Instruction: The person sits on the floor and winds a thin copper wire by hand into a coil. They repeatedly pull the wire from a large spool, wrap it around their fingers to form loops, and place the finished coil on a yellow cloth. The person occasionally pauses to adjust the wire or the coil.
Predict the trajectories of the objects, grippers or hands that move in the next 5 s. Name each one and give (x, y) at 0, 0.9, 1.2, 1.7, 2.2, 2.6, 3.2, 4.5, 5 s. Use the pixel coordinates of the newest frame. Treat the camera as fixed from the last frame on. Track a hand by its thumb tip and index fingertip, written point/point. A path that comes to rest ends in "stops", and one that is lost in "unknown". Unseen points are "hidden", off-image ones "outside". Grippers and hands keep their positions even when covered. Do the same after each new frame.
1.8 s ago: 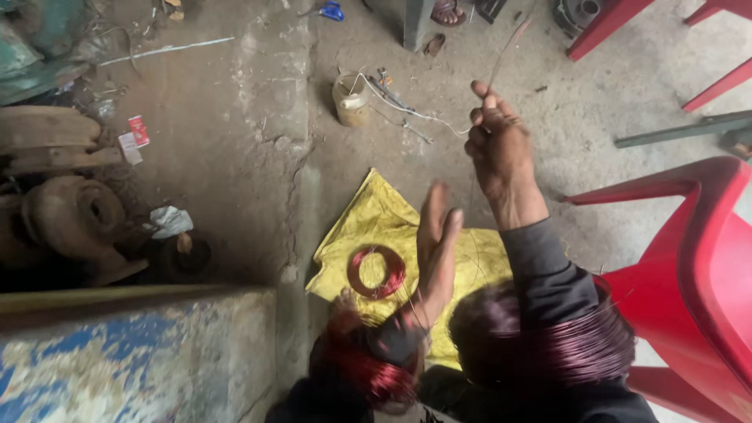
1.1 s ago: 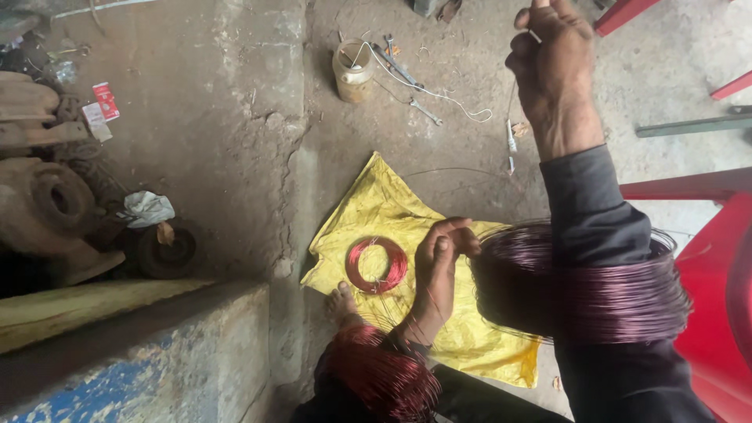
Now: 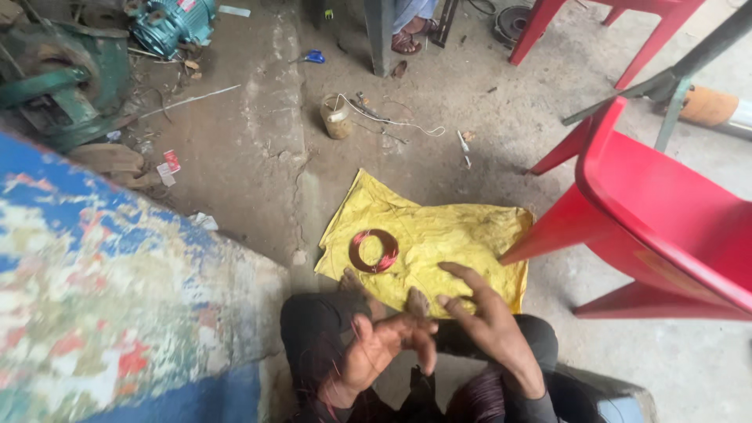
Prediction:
bright red copper wire coil: (323, 388) hidden hidden hidden hidden hidden hidden outside hidden
left hand: (352, 315)/(435, 330) outside outside outside (451, 390)/(368, 339) (406, 377)/(351, 363) outside outside unknown
right hand: (443, 300)/(445, 266) outside outside outside outside outside outside outside outside

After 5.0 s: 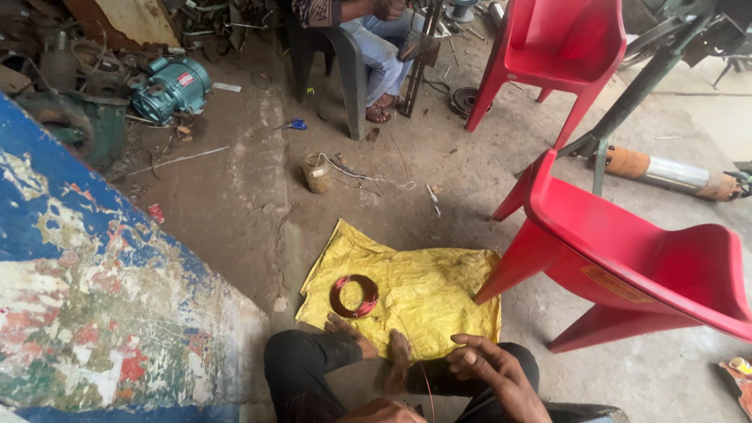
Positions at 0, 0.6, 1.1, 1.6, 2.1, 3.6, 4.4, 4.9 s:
right hand: (471, 354)/(457, 340) (492, 349)/(483, 332) (508, 346)/(499, 330) (453, 337)/(443, 328) (467, 347)/(458, 335) (499, 360)/(467, 339) (474, 371)/(453, 345) (469, 367)/(443, 342)

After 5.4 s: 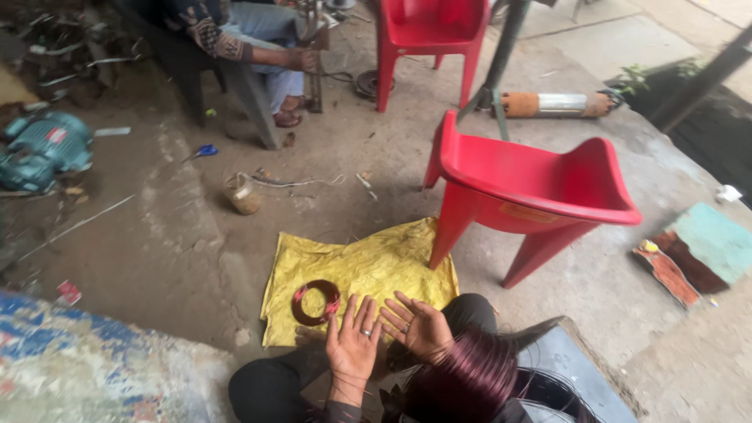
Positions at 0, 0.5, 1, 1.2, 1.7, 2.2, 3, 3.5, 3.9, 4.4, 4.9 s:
large dark purple wire coil: (462, 376) (447, 365) (443, 370) (443, 371) (446, 370) (450, 369) (442, 345) (426, 355) (412, 350) (433, 351) (435, 355)
bright red copper wire coil: outside outside outside outside outside outside (306, 413) outside outside outside outside
left hand: (329, 311)/(356, 289) (318, 300)/(343, 279) (318, 299)/(341, 280) (326, 302)/(328, 289) (366, 315)/(362, 287) (365, 312)/(361, 287) (361, 310)/(360, 278) (351, 310)/(350, 279) (340, 310)/(340, 274) (244, 323)/(231, 294) (279, 330)/(270, 301)
right hand: (410, 291)/(388, 284) (395, 278)/(374, 274) (394, 281)/(375, 277) (396, 282)/(377, 276) (397, 282)/(378, 276) (398, 282)/(382, 273) (396, 274)/(383, 265) (375, 278)/(368, 264) (366, 279)/(362, 266) (430, 261)/(422, 249) (424, 271)/(414, 256)

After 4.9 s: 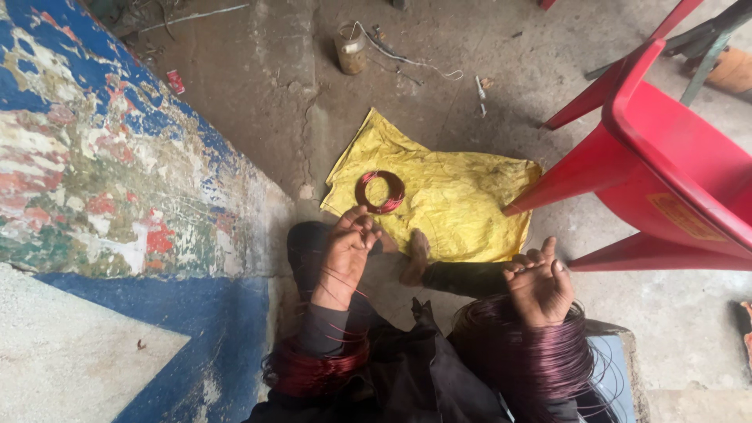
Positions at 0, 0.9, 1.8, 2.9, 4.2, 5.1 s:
large dark purple wire coil: (523, 350) (540, 362) (535, 358) (532, 369) (533, 362) (526, 369)
bright red copper wire coil: (317, 364) (321, 367) (319, 366) (333, 367) (334, 370) (325, 376)
left hand: (367, 238)/(368, 204) (386, 245)/(387, 212) (386, 252)/(389, 215) (447, 269)/(468, 267) (451, 269)/(476, 261) (444, 275)/(472, 276)
right hand: (559, 260)/(553, 234) (570, 268)/(563, 243) (565, 266)/(558, 243) (529, 278)/(534, 242) (537, 265)/(520, 239) (521, 265)/(501, 245)

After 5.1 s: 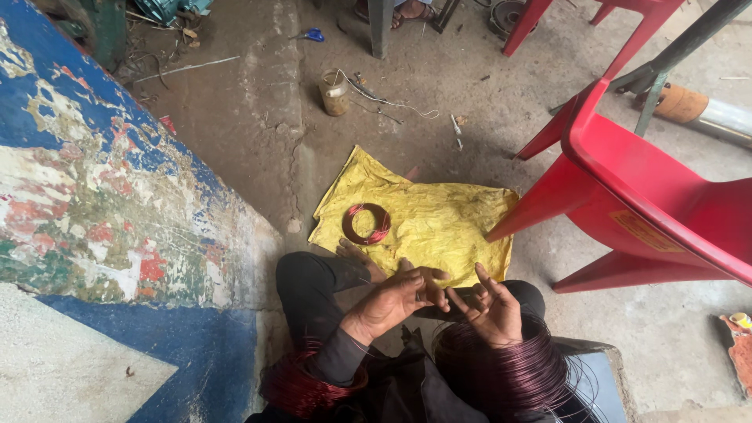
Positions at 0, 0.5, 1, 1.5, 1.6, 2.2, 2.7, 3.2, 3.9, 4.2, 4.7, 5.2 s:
large dark purple wire coil: (501, 364) (502, 361) (501, 361) (504, 357) (504, 359) (581, 361) (697, 313) (667, 331) (504, 373) (532, 379) (519, 370) (514, 370)
bright red copper wire coil: (313, 380) (315, 377) (314, 376) (324, 367) (324, 370) (344, 364) (483, 257) (471, 264) (353, 392) (370, 385) (351, 383) (349, 384)
red plastic chair: (646, 202) (646, 202) (646, 202) (646, 202) (646, 202) (646, 202) outside outside (667, 224) stops
left hand: (420, 279)/(446, 279) (417, 279)/(446, 266) (412, 275)/(443, 261) (395, 264)/(450, 274) (395, 265)/(445, 265) (398, 239)/(464, 259) (505, 179)/(563, 203) (540, 158)/(570, 169) (392, 237)/(443, 221) (415, 230)/(459, 223) (418, 242)/(455, 234) (413, 238)/(452, 236)
right hand: (489, 268)/(471, 252) (493, 272)/(478, 260) (484, 273)/(464, 274) (479, 273)/(461, 280) (482, 271)/(466, 277) (666, 214)/(629, 203) outside (668, 185)/(654, 174) (452, 264)/(454, 219) (476, 258)/(457, 236) (463, 266)/(448, 251) (465, 260)/(449, 246)

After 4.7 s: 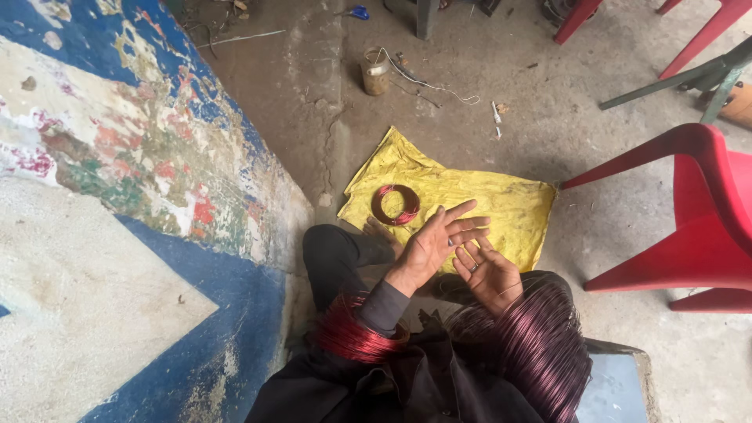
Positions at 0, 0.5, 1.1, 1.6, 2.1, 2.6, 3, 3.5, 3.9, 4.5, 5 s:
large dark purple wire coil: (526, 341) (522, 340) (524, 337) (526, 336) (528, 335) (533, 333) (531, 332) (527, 327) (524, 319) (553, 321) (542, 311)
bright red copper wire coil: (358, 333) (357, 333) (358, 332) (359, 332) (361, 331) (359, 330) (359, 326) (353, 327) (352, 320) (360, 281) (379, 271)
left hand: (437, 205)/(477, 202) (433, 201)/(473, 203) (439, 211)/(471, 213) (431, 205)/(471, 222) (433, 205)/(463, 196) (428, 204)/(471, 201) (429, 224)/(483, 251) (436, 206)/(456, 187) (443, 207)/(477, 213) (497, 169)/(536, 168) (494, 126)/(509, 142)
right hand: (481, 234)/(468, 219) (483, 228)/(469, 215) (485, 228)/(473, 214) (509, 233)/(499, 212) (496, 238)/(504, 210) (504, 243)/(521, 208) (517, 232)/(510, 202) (501, 229)/(493, 206) (489, 225)/(477, 203) (528, 194)/(513, 173) (536, 160)/(529, 152)

